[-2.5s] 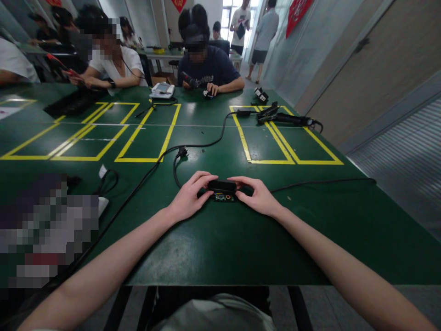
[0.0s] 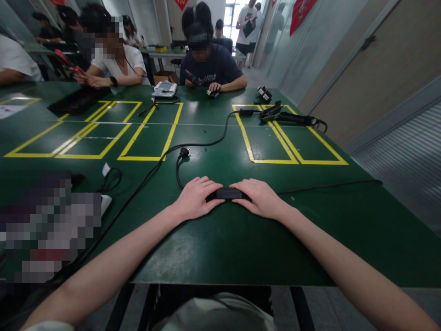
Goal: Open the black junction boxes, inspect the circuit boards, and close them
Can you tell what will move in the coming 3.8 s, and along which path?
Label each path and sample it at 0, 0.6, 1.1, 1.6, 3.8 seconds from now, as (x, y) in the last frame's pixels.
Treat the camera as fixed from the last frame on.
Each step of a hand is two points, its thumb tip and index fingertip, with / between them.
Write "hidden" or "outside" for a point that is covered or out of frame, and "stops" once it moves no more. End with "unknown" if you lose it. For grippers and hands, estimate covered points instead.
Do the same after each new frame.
black junction box lid: (229, 192) (229, 195) (236, 201) (276, 154) (321, 159)
black junction box base: (229, 198) (229, 201) (236, 207) (273, 159) (317, 166)
left hand: (224, 200)/(222, 191) (226, 203)/(226, 190) (227, 206)/(231, 195) (222, 200)/(234, 184) (221, 203)/(227, 201)
right hand: (232, 200)/(228, 192) (232, 203)/(226, 194) (233, 214)/(238, 203) (277, 158)/(288, 164) (325, 159)/(321, 164)

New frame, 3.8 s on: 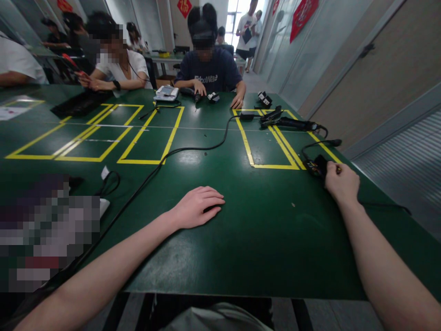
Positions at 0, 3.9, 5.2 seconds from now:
black junction box lid: (322, 165) (406, 140) (229, 193)
black junction box base: (318, 172) (411, 153) (233, 216)
green circuit board with black power cord: (314, 167) hidden (234, 203)
left hand: (221, 208)/(226, 206) (220, 209)/(224, 209) (223, 222)/(222, 201)
right hand: (327, 164)/(323, 170) (419, 141)/(406, 135) (243, 200)/(245, 199)

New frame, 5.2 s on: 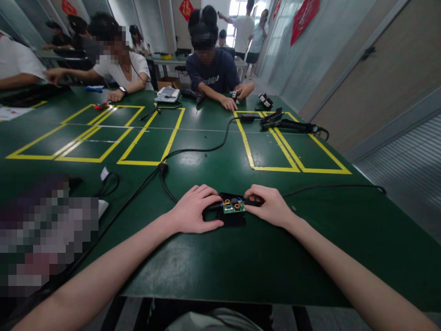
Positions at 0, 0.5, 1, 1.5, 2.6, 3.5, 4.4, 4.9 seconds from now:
black junction box lid: (229, 196) (226, 197) (222, 196) (223, 197) (223, 195) (222, 192) (222, 188) (222, 188)
black junction box base: (232, 220) (232, 230) (232, 230) (232, 230) (226, 225) (226, 221) stops
green circuit board with black power cord: (234, 206) (231, 208) (229, 207) (227, 209) (223, 209) (221, 205) (223, 200) (225, 197)
left hand: (222, 225)/(222, 204) (222, 229)/(215, 203) (221, 221)/(210, 205) (215, 221)/(210, 205) (214, 217)/(213, 204) (214, 213)/(215, 198) (206, 202)/(202, 204) (205, 195)/(203, 201)
right hand: (243, 203)/(245, 202) (243, 208)/(246, 210) (240, 223)/(240, 208) (238, 213)/(242, 211) (233, 219)/(236, 212) (233, 210)/(227, 200) (245, 201)/(241, 202) (245, 196)/(243, 199)

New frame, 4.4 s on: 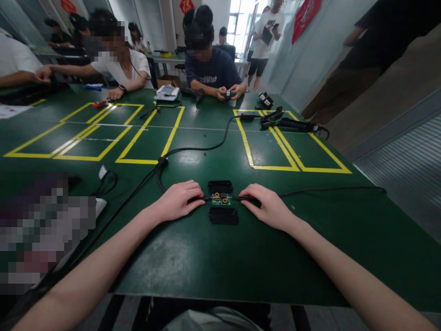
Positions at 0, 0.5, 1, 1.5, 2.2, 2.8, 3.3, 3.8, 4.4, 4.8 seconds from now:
black junction box base: (224, 216) (224, 216) (224, 216) (222, 209) stops
left hand: (205, 201)/(201, 202) (203, 194)/(201, 199) (205, 199)/(199, 209) (205, 206)/(196, 207) (207, 202)/(209, 204) (212, 201)/(207, 206) (211, 202)/(211, 203) stops
right hand: (244, 200)/(240, 200) (244, 194)/(242, 198) (246, 198)/(249, 209) (243, 204)/(240, 207) (237, 198)/(236, 206) (233, 196)/(238, 207) (232, 196)/(237, 206) (234, 195)/(239, 205) (234, 197)/(238, 206) (235, 197)/(236, 206)

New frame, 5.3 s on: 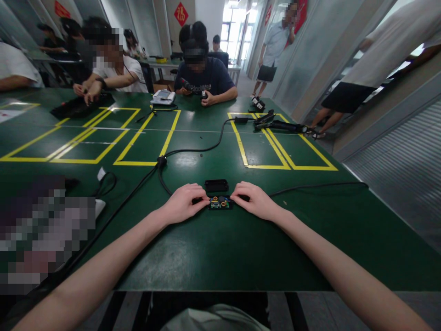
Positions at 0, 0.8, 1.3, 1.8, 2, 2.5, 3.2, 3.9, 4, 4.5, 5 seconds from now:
black junction box lid: (217, 185) (218, 187) (220, 189) (218, 197) (218, 200) (218, 200) (222, 204) (219, 200) (218, 199) (218, 198) (226, 197)
left hand: (210, 201)/(205, 207) (209, 200)/(213, 196) (208, 199)/(213, 196) (205, 206)/(207, 200) (209, 211)/(211, 200) (210, 210)/(218, 196) (217, 210)/(215, 204) (219, 206)/(217, 184) (217, 199)/(215, 199) (218, 206)/(213, 199) (214, 200)/(219, 185)
right hand: (230, 198)/(234, 204) (230, 193)/(228, 196) (231, 192)/(226, 187) (229, 204)/(229, 201) (228, 208)/(228, 202) (226, 209)/(221, 198) (222, 212)/(221, 203) (227, 209)/(219, 197) (228, 208)/(218, 197) (226, 205)/(219, 198) (229, 204)/(218, 189)

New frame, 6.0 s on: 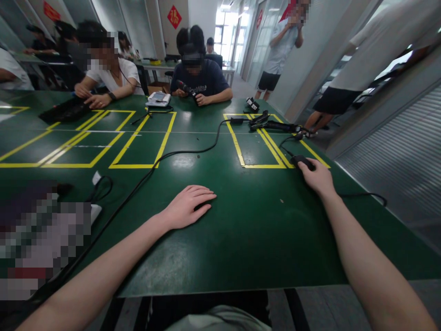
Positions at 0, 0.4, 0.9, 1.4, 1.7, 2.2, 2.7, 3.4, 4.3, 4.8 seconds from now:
black junction box lid: (302, 162) (301, 164) (309, 164) (307, 165) (307, 166) hidden hidden (221, 196) (217, 193) (217, 189)
black junction box base: (300, 166) (299, 168) (302, 173) (302, 170) (301, 170) (301, 170) (300, 168) (223, 218) (222, 224) (221, 217)
green circuit board with black power cord: hidden hidden (299, 167) (300, 165) (300, 165) (302, 166) (307, 166) (225, 207) (222, 208) (220, 203)
left hand: (209, 205)/(218, 199) (210, 206)/(218, 199) (210, 207)/(218, 200) (210, 208)/(217, 201) (210, 207)/(216, 202) (210, 208)/(216, 204) (210, 208)/(216, 204) (214, 216)/(219, 195) (216, 219)/(216, 196) (209, 203)/(210, 197)
right hand: (298, 162)/(301, 161) (293, 168)/(300, 161) (315, 165)/(308, 167) (297, 167)/(303, 164) (296, 168)/(301, 167) (296, 169)/(301, 165) (301, 168)/(304, 166) (227, 213)/(217, 204) (223, 216)/(215, 200) (225, 208)/(217, 199)

